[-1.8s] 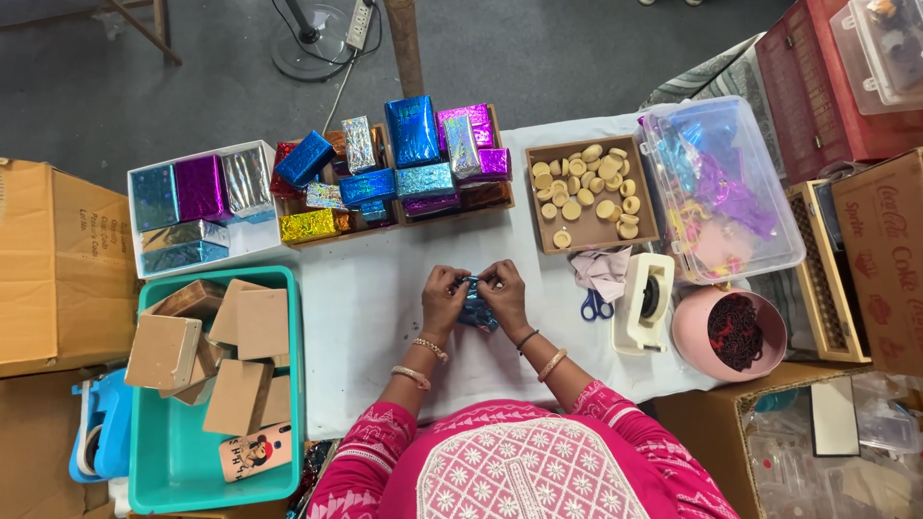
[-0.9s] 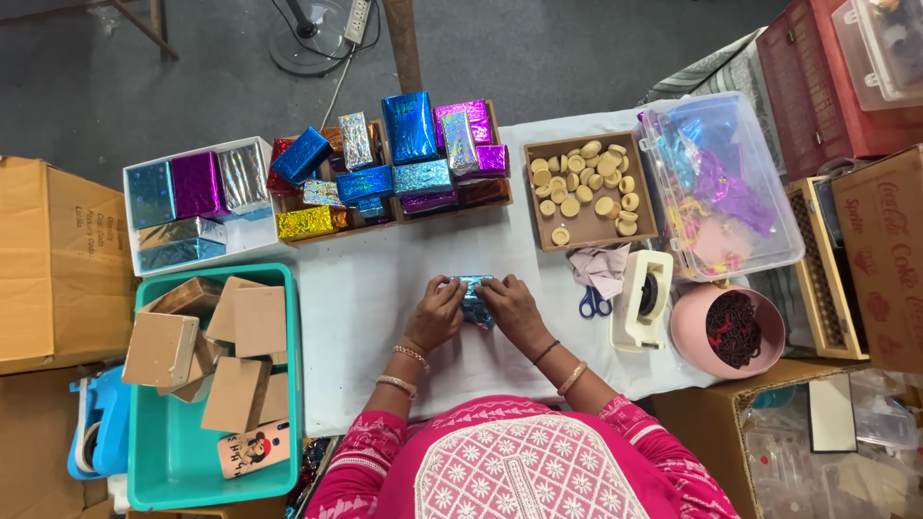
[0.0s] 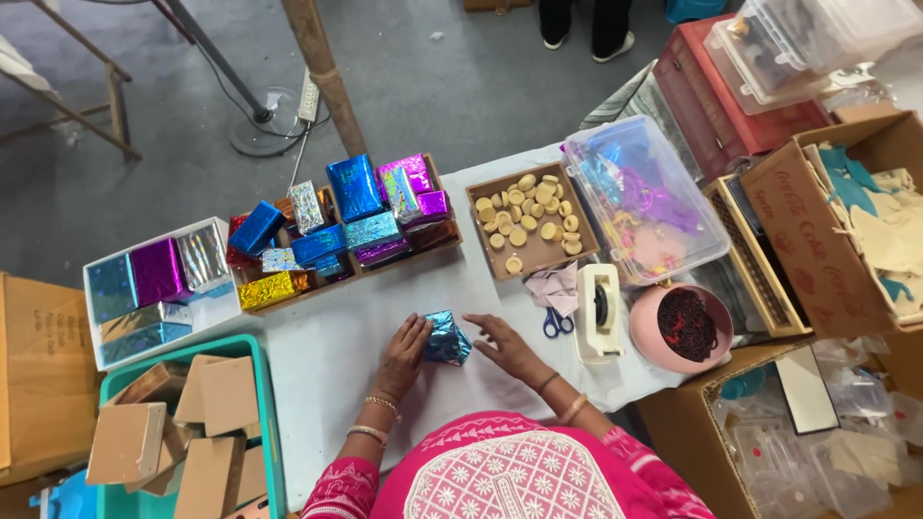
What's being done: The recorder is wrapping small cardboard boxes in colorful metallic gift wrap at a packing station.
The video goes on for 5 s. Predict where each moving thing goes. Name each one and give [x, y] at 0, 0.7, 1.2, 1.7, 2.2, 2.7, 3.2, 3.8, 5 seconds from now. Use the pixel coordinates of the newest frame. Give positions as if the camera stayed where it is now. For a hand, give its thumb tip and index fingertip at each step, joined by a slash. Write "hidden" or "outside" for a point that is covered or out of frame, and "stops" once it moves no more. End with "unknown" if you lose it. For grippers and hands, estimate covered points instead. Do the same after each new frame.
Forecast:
right hand: [473, 344]/[464, 316] [633, 345]/[632, 337] [603, 345]/[608, 347] [610, 356]/[613, 356] [598, 364]/[603, 365] [598, 360]/[598, 363] [598, 360]/[600, 362] [473, 338]/[478, 337] [435, 330]/[443, 310]

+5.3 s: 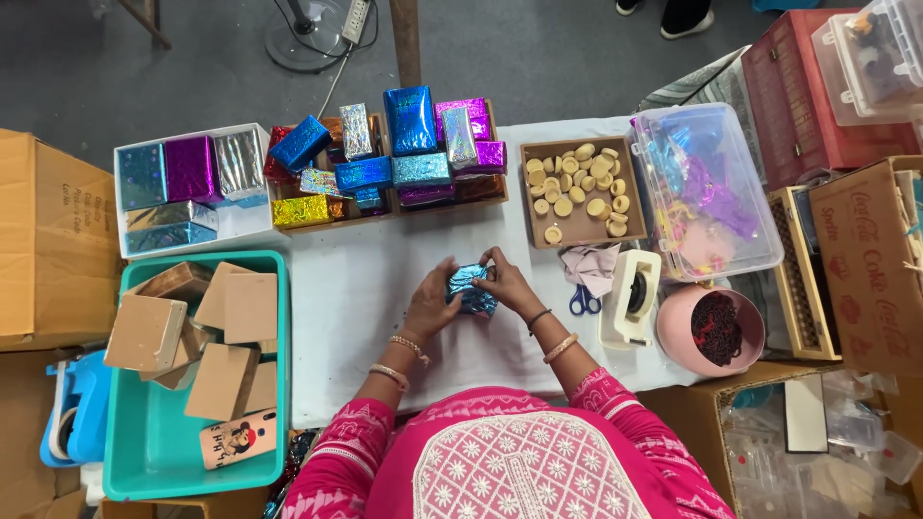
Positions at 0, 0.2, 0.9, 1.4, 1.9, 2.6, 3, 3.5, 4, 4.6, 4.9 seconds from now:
small box wrapped in light blue metallic foil: [472, 288] [478, 286] [476, 269] [477, 266] [471, 265] [473, 262] [474, 259] [469, 257] [467, 253] [477, 261] [475, 259]
left hand: [461, 296]/[452, 256] [473, 305]/[472, 253] [452, 283]/[441, 270] [465, 287]/[451, 248] [465, 274]/[461, 245] [472, 277]/[463, 244] [472, 276]/[462, 243] [471, 273]/[459, 243] [474, 264]/[460, 243] [475, 257]/[463, 252] [477, 258]/[460, 254]
right hand: [473, 280]/[485, 263] [479, 282]/[488, 261] [484, 296]/[492, 276] [487, 279]/[490, 245] [488, 255]/[487, 239] [487, 238]/[488, 233] [489, 272]/[488, 252] [470, 271]/[477, 249] [475, 249]/[480, 240] [489, 266]/[506, 238] [495, 248]/[501, 233]

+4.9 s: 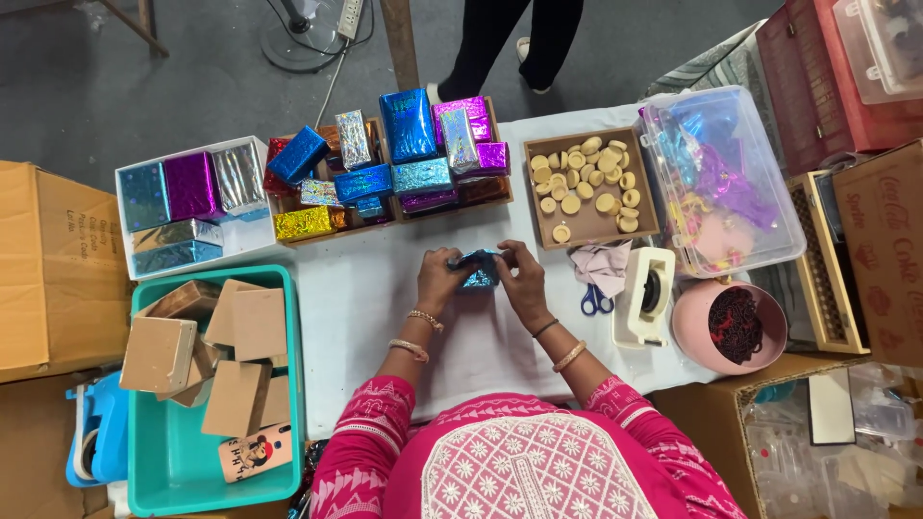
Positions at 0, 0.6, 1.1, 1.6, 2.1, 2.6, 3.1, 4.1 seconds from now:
left hand: [479, 267]/[462, 263] [468, 260]/[462, 252] [462, 253]/[448, 244] [448, 256]/[441, 253] [460, 273]/[458, 269] [468, 284]/[471, 270] [467, 282]/[474, 263] [469, 284]/[479, 266]
right hand: [496, 259]/[501, 244] [478, 287]/[469, 274] [481, 286]/[469, 269] [479, 288]/[466, 269] [478, 285]/[472, 265] [476, 282]/[475, 263] [485, 272]/[485, 243] [488, 270]/[494, 255]

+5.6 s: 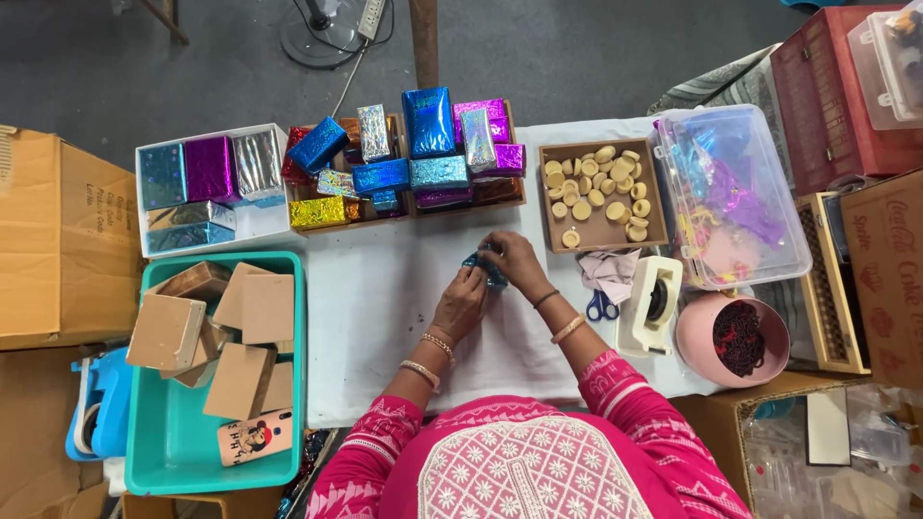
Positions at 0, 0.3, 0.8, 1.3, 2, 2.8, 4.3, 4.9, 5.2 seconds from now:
left hand: [484, 287]/[486, 272] [483, 291]/[484, 270] [480, 290]/[483, 264] [479, 286]/[483, 263] [483, 259]/[478, 247] [473, 255]/[477, 250] [478, 280]/[478, 275] [478, 290]/[487, 268] [475, 290]/[486, 270]
right hand: [478, 254]/[484, 243] [487, 225]/[495, 218] [497, 230]/[499, 228] [494, 263]/[501, 250] [490, 263]/[493, 242] [498, 257]/[493, 250] [493, 279]/[493, 272] [495, 292]/[492, 274] [490, 288]/[494, 274]

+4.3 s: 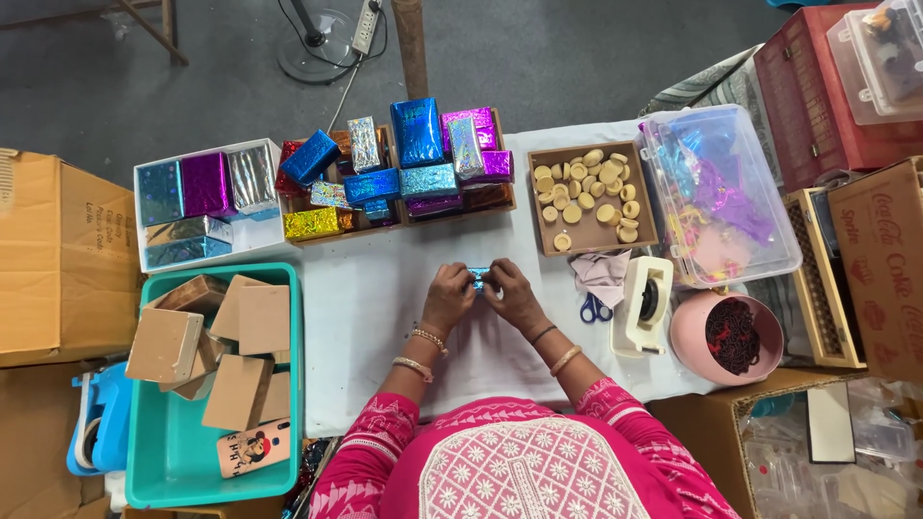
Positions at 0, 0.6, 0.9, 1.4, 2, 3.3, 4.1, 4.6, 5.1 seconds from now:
left hand: [471, 285]/[471, 279] [471, 294]/[479, 273] [469, 295]/[478, 274] [466, 300]/[477, 273] [461, 303]/[478, 274] [456, 300]/[480, 277] stops
right hand: [485, 283]/[486, 276] [488, 295]/[485, 278] [483, 292]/[487, 278] [481, 291]/[490, 279] [578, 313]/[585, 302] [654, 345]/[657, 344] [651, 347]/[654, 348] [657, 348]/[659, 350] [644, 360]/[649, 360]

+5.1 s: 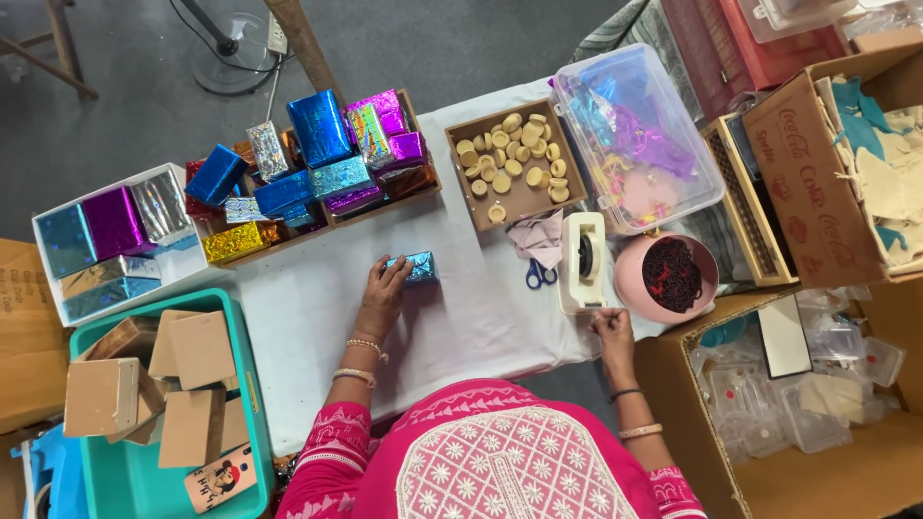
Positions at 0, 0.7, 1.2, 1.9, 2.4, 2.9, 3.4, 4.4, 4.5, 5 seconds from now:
small box wrapped in light blue metallic foil: [414, 267] [413, 272] [410, 271] [406, 274] [408, 274] [414, 274] [425, 288] [446, 303] [446, 302] [400, 317]
left hand: [396, 289]/[411, 263] [395, 290]/[409, 268] [397, 293]/[406, 269] [395, 294]/[405, 269] [395, 299]/[408, 268] [397, 296]/[405, 262] [430, 321]/[440, 298] [431, 326]/[433, 314] [440, 329]/[440, 316] [390, 342]/[386, 326]
right hand: [595, 313]/[600, 313] [565, 334]/[569, 332] [431, 276]/[440, 273] [411, 270]/[421, 261] [419, 274]/[430, 257] [423, 277]/[432, 258] [455, 285]/[446, 294] [469, 317]/[462, 299] [467, 316]/[461, 297] [486, 290]/[485, 282]

